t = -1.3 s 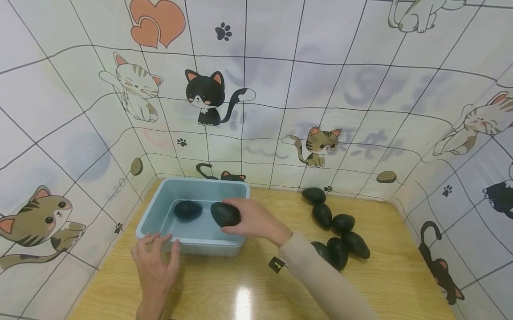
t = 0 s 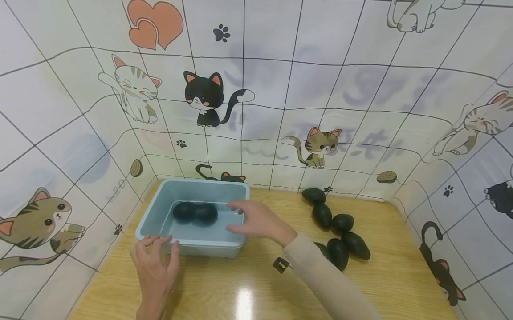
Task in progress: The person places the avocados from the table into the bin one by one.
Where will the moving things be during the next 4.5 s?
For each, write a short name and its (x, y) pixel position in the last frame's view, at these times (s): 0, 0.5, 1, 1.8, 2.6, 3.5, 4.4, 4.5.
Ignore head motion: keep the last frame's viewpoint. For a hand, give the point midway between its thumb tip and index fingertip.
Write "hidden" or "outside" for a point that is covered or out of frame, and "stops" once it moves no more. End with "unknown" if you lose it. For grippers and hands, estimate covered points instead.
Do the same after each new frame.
right hand: (229, 217) (235, 214) (240, 211) (250, 207) (257, 207) (262, 211) (266, 213) (268, 214)

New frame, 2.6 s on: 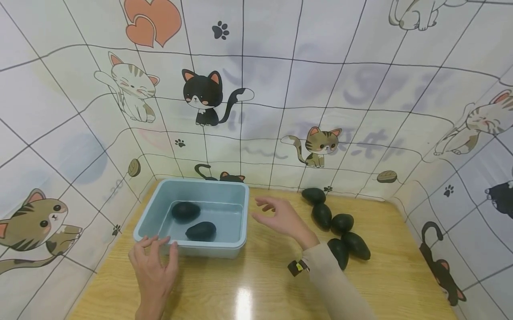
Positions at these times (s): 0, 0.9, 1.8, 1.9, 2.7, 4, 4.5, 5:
right hand: (257, 207) (261, 211) (266, 213) (267, 214) (277, 219) (293, 227) (299, 232) (307, 238)

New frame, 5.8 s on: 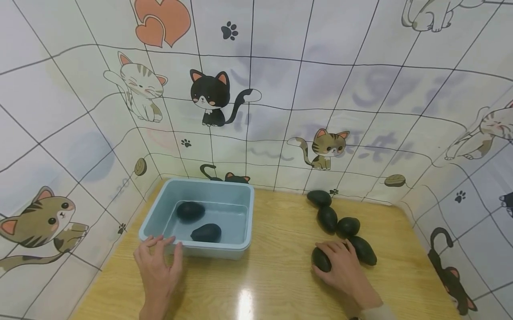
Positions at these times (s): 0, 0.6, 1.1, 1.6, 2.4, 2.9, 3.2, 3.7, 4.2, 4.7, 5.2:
dark green avocado: (322, 259) (323, 261) (323, 261) (320, 259) (317, 252) (315, 245) (312, 240) (306, 232) (298, 221) (294, 217) (289, 212)
right hand: (318, 255) (321, 258) (320, 258) (318, 256) (314, 250) (311, 241) (308, 236) (301, 228) (294, 218) (290, 214) (284, 209)

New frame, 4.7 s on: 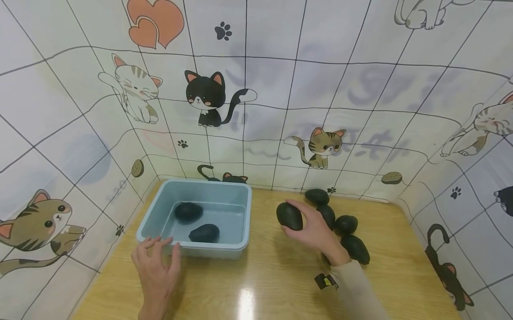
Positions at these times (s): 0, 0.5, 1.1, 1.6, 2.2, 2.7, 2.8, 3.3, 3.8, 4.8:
dark green avocado: (289, 216) (284, 211) (273, 205) (261, 206) (244, 209) (232, 211) (230, 213) (219, 214) (208, 208) (205, 231)
right hand: (287, 213) (280, 209) (269, 205) (257, 206) (240, 208) (227, 210) (225, 210) (213, 212) (203, 207) (205, 207)

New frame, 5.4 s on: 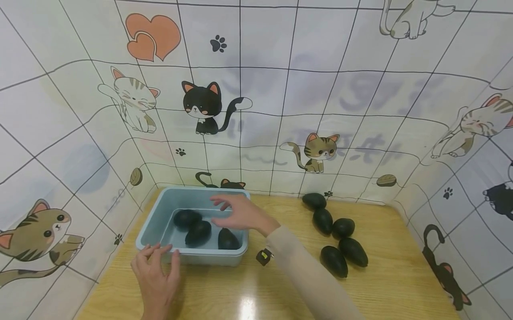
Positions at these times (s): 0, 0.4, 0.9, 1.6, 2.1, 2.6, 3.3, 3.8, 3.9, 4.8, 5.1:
right hand: (213, 210) (220, 210) (230, 207) (243, 203) (251, 204) (259, 206) (271, 215) (278, 218) (280, 218) (296, 216) (301, 214)

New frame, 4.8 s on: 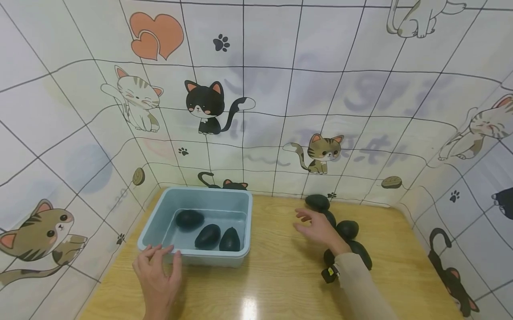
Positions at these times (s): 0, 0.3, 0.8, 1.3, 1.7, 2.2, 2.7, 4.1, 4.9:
dark green avocado: (327, 220) (327, 220) (327, 220) (327, 220) (327, 220) (324, 220) (324, 220) (314, 215) (303, 212)
right hand: (298, 217) (304, 216) (313, 213) (324, 211) (326, 212) (327, 216) (328, 218) (317, 212) (305, 209)

